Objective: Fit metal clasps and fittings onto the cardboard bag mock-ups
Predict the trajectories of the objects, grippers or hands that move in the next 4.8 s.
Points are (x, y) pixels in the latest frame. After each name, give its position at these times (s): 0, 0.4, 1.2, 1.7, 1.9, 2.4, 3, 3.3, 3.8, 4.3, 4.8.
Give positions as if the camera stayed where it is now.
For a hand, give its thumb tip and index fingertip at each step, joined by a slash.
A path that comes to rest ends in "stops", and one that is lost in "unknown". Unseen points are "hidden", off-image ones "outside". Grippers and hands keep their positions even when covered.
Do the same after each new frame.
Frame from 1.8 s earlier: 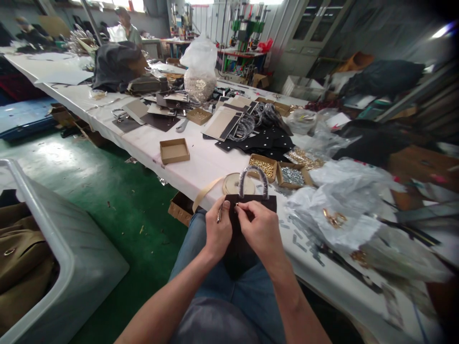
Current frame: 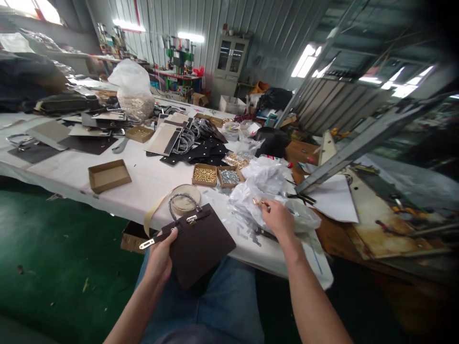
dark brown bag panel with handle and beige backing: (199, 244) (202, 242) (194, 247) (191, 250) (192, 252) (191, 255) (187, 262) (188, 261) (192, 262) (193, 259) (193, 258)
small gold strap fitting: (258, 203) (272, 203) (219, 228) (201, 228) (202, 230) hidden hidden hidden (209, 223) stops
left hand: (180, 230)/(176, 224) (176, 229)/(174, 225) (170, 231)/(172, 227) (172, 232)/(173, 229) (175, 234)/(177, 230) (174, 238)/(176, 234) (172, 239)/(174, 235) (173, 238)/(175, 234) (171, 240)/(173, 238) (173, 239)/(174, 238) (179, 238)/(180, 238)
right hand: (265, 205)/(264, 204) (272, 201)/(271, 199) (221, 225)/(223, 220) (201, 233)/(204, 232) (201, 229)/(210, 227) (201, 233)/(200, 231) (201, 245)/(196, 234) (203, 230)/(212, 211) (210, 224)/(207, 219) (210, 226)/(208, 225) (212, 227)/(209, 229)

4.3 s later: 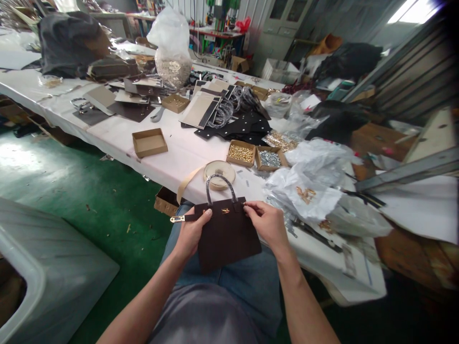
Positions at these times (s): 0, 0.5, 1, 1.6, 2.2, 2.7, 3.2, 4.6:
dark brown bag panel with handle and beige backing: (227, 233) (229, 232) (230, 231) (228, 229) (231, 230) (226, 233) (228, 237) (227, 244)
small gold strap fitting: hidden (209, 211) (212, 211) (211, 210) (209, 209) hidden hidden (198, 222)
small gold strap fitting: (245, 204) (245, 204) (244, 204) (251, 205) (255, 207) (253, 211) (250, 214) (242, 214)
left hand: (211, 210)/(210, 210) (217, 211)/(217, 211) (220, 212)/(220, 208) (216, 208)/(215, 208) (215, 210)/(215, 209) (211, 210)/(212, 208) (208, 212)/(211, 209) (204, 225)/(205, 219)
right hand: (247, 207)/(244, 204) (249, 207)/(245, 208) (248, 207)/(243, 208) (252, 205)/(278, 194) (252, 210)/(250, 208) (249, 212)/(249, 207) (253, 211)/(249, 206) (242, 212)/(245, 209)

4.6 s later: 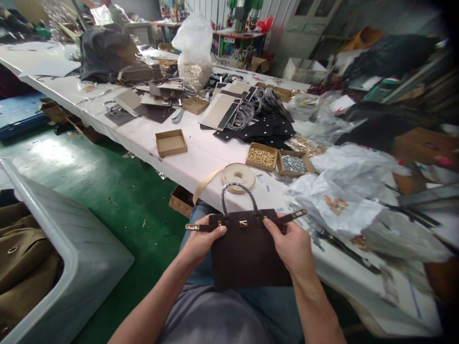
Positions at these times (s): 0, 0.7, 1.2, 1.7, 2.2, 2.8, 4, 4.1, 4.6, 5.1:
dark brown bag panel with handle and beige backing: (249, 249) (248, 250) (276, 251) (328, 295) (301, 278) (253, 228) (245, 190) stops
small gold strap fitting: (219, 224) (228, 227) hidden hidden hidden hidden hidden hidden hidden hidden
small gold strap fitting: (265, 220) (265, 221) (289, 232) hidden hidden hidden hidden hidden hidden hidden
left hand: (227, 227)/(226, 221) (220, 216)/(235, 221) (249, 282)/(264, 235) (248, 216)/(253, 208) (254, 263)/(266, 236) (227, 202)/(224, 208) (229, 172)/(226, 169) (230, 173)/(225, 170) (223, 168)/(216, 168) (222, 176)/(217, 175)
right hand: (265, 218)/(268, 214) (269, 229)/(306, 216) (250, 252)/(250, 225) (364, 292)/(389, 285) (357, 262)/(365, 250) (282, 207)/(274, 204) (263, 174)/(263, 173) (264, 173)/(263, 173) (261, 167)/(258, 166) (259, 169)/(258, 171)

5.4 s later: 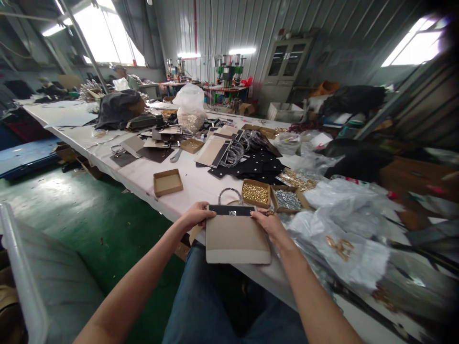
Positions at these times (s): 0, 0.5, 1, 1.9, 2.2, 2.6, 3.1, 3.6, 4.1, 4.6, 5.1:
dark brown bag panel with handle and beige backing: (236, 234) (239, 245) (239, 232) (230, 235) (231, 234) (231, 235) (231, 234) (230, 233) (228, 235) (223, 237) (227, 237)
small silver backing plate: hidden hidden hidden hidden hidden hidden (306, 256) (275, 252) (250, 231) (224, 218) (213, 214)
right hand: (251, 212)/(252, 214) (258, 222)/(256, 221) unknown

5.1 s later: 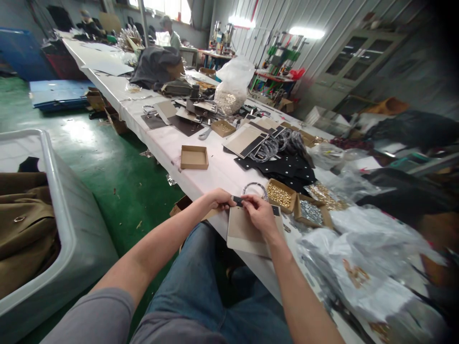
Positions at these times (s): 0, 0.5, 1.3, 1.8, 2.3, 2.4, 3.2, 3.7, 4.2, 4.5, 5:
dark brown bag panel with handle and beige backing: (250, 226) (256, 231) (254, 232) (255, 233) (256, 234) (256, 234) stops
right hand: (245, 201)/(243, 198) (251, 203)/(250, 203) (244, 212)/(240, 206) (245, 211)/(240, 207) (245, 211)/(240, 208) (244, 212)/(240, 208) (243, 207)/(243, 206) (244, 208)/(244, 210) (244, 208)/(242, 208) (245, 209)/(242, 209) (243, 212)/(242, 209)

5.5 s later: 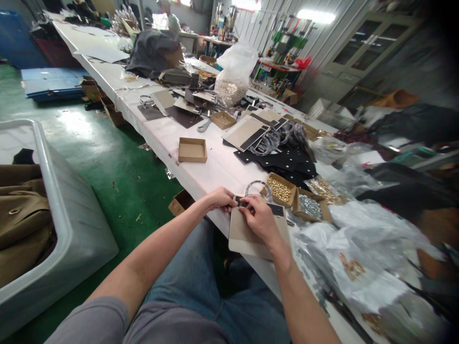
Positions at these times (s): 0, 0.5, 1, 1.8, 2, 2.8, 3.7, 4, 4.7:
dark brown bag panel with handle and beige backing: (255, 230) (256, 229) (257, 228) (258, 229) (257, 229) (258, 229) (263, 232) (263, 231) (270, 231)
small silver backing plate: (239, 204) (238, 202) (238, 202) (238, 204) (239, 203) (239, 202) (246, 206) (245, 206) (249, 209)
left hand: (238, 206)/(236, 206) (238, 206)/(236, 206) (240, 206)/(235, 206) (239, 204)/(236, 205) (239, 203)/(236, 205) (239, 203)/(237, 206) (248, 207)/(238, 210) (248, 207)/(239, 210) (248, 211)/(244, 212)
right hand: (243, 207)/(240, 202) (244, 208)/(238, 200) (244, 208)/(239, 204) (243, 209)/(240, 205) (243, 208)/(241, 203) (244, 209)/(240, 198) (273, 219)/(274, 205) (352, 294)/(349, 291) unknown

